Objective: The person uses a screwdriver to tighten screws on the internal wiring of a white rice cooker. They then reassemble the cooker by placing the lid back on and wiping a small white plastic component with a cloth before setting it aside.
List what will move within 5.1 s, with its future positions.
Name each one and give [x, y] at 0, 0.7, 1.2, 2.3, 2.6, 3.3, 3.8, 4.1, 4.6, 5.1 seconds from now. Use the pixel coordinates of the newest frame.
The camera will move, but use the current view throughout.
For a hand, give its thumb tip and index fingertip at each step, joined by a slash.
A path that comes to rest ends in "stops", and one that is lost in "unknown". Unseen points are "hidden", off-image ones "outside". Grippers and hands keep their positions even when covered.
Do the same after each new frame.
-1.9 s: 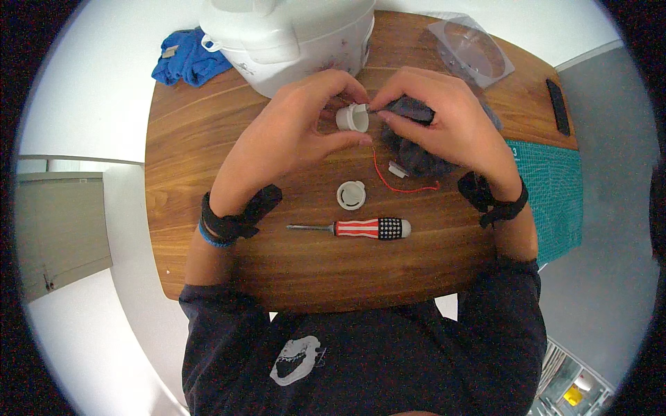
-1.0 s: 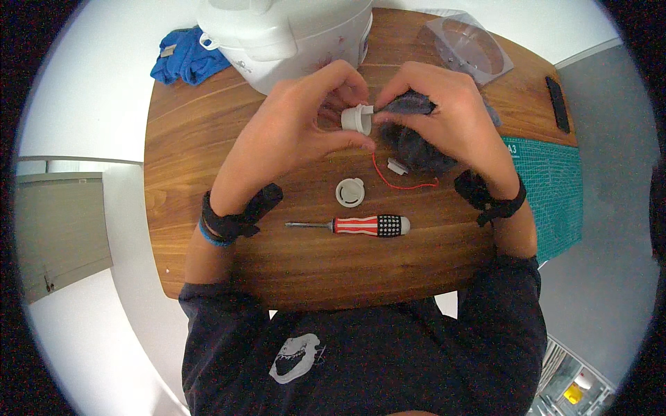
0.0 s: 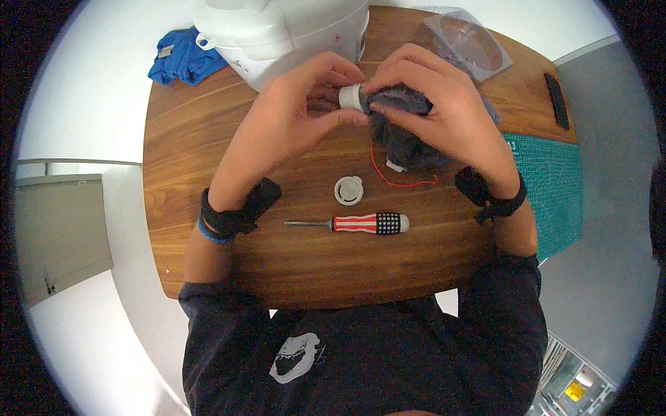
small white plastic valve cup: [352, 97] [353, 89] [358, 98] [361, 96] [359, 97] [362, 104] [352, 93] [356, 96] [366, 101] [356, 89]
left hand: [358, 118]/[355, 80] [351, 105]/[351, 72] [361, 118]/[359, 84] [356, 106]/[356, 81] [354, 107]/[356, 80] [356, 122]/[360, 91] [345, 107]/[351, 79] [351, 107]/[357, 81] [356, 116]/[364, 87] [350, 98]/[354, 74]
right hand: [379, 108]/[375, 90] [389, 101]/[388, 79] [379, 105]/[378, 85] [385, 100]/[389, 81] [383, 104]/[374, 87] [383, 107]/[386, 86] stops

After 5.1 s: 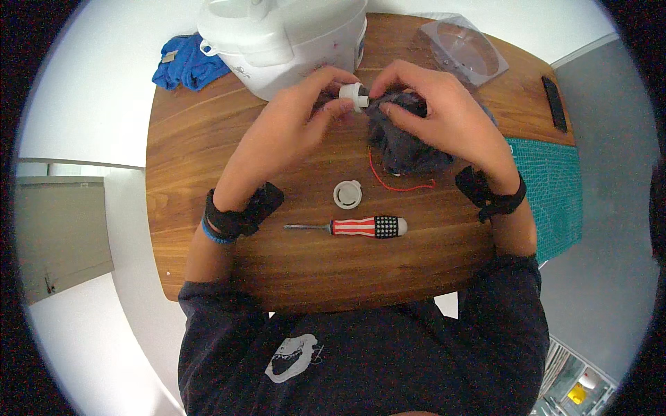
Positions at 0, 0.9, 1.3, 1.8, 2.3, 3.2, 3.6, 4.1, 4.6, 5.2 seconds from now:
small white plastic valve cup: [353, 96] [350, 97] [354, 115] [344, 112] [350, 119] [350, 112] [356, 121] [377, 117] [346, 56] [276, 35]
white rice cooker: [284, 38] [284, 38] [284, 38] [284, 38] [284, 38] [284, 38] [284, 38] [284, 38] [274, 32] [306, 57]
left hand: [347, 104]/[352, 80] [347, 102]/[353, 85] [348, 116]/[355, 108] [350, 125]/[347, 101] [343, 136]/[352, 109] [356, 129]/[356, 99] [362, 135]/[345, 99] [291, 52]/[278, 29] [294, 64]/[270, 21] [269, 55]/[254, 20]
right hand: [387, 109]/[380, 91] [386, 116]/[377, 84] [390, 131]/[376, 108] [406, 99]/[385, 75] [398, 132]/[369, 115] [394, 125]/[374, 102] [378, 130]/[345, 89] [383, 136]/[368, 108] [356, 76]/[331, 32] [306, 54]/[288, 16]

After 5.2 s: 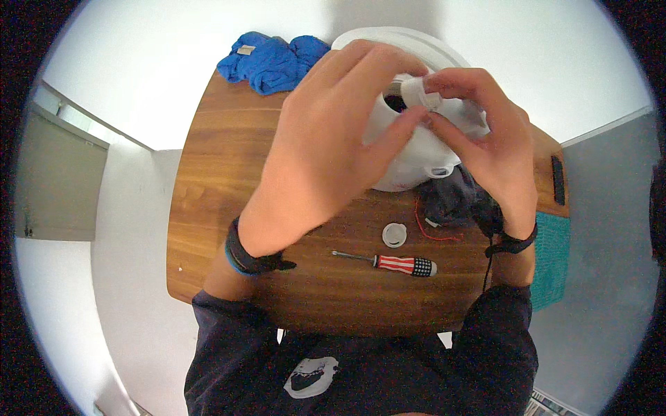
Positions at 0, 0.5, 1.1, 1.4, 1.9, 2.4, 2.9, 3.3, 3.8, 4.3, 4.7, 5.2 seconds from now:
small white plastic valve cup: [419, 95] [398, 100] [397, 100] [399, 100] [397, 98] [397, 99] [399, 96] [402, 97] [411, 93] [398, 92] [396, 95] [385, 94]
round white plastic cap: [394, 235] [394, 235] [394, 235] [394, 235] [394, 235] [394, 235] [394, 235] [394, 235] [395, 236] [410, 248] [453, 100] [406, 88]
left hand: [414, 109]/[420, 78] [387, 101]/[385, 73] [383, 146]/[393, 86] [381, 148]/[393, 90] [378, 148]/[392, 91] [377, 148]/[396, 86] [378, 146]/[397, 81] [376, 150]/[403, 85] [405, 105]/[402, 84] [396, 99]/[392, 80] [396, 103]/[392, 85] [391, 114]/[383, 68]
right hand: [428, 117]/[426, 81] [421, 110]/[403, 85] [420, 109]/[406, 87] [422, 107]/[412, 92] [413, 104]/[411, 91] [412, 100]/[412, 91] [414, 97]/[414, 84] [420, 105]/[418, 88] [411, 245]/[398, 228] [422, 264]/[398, 238] [447, 130]/[454, 67] [416, 107]/[404, 71]

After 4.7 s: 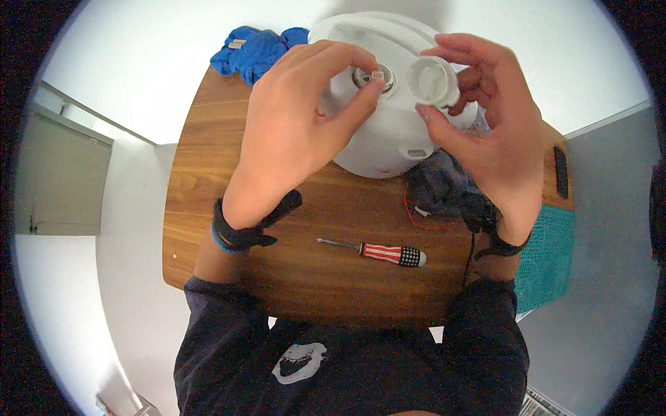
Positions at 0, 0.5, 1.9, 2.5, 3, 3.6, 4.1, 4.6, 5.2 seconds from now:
dark grey cloth: [443, 187] [443, 187] [449, 184] [442, 175] stops
round white plastic cap: [433, 81] [382, 70] [430, 200] [414, 128] [421, 126] [415, 117] [415, 129] [414, 135] [412, 125]
left hand: [373, 86]/[368, 68] [368, 97]/[358, 52] [413, 210]/[437, 195] [409, 138]/[409, 119] [418, 144]/[414, 102] [411, 136]/[409, 93] [408, 137]/[416, 107] [406, 136]/[416, 118] [406, 142]/[411, 109]
right hand: [428, 112]/[430, 46] [395, 90]/[378, 54] [437, 149]/[431, 129] [442, 148]/[445, 131] [424, 136]/[437, 116] [433, 131]/[433, 113] [430, 141]/[431, 124] [432, 149]/[429, 133] [431, 142]/[428, 124]

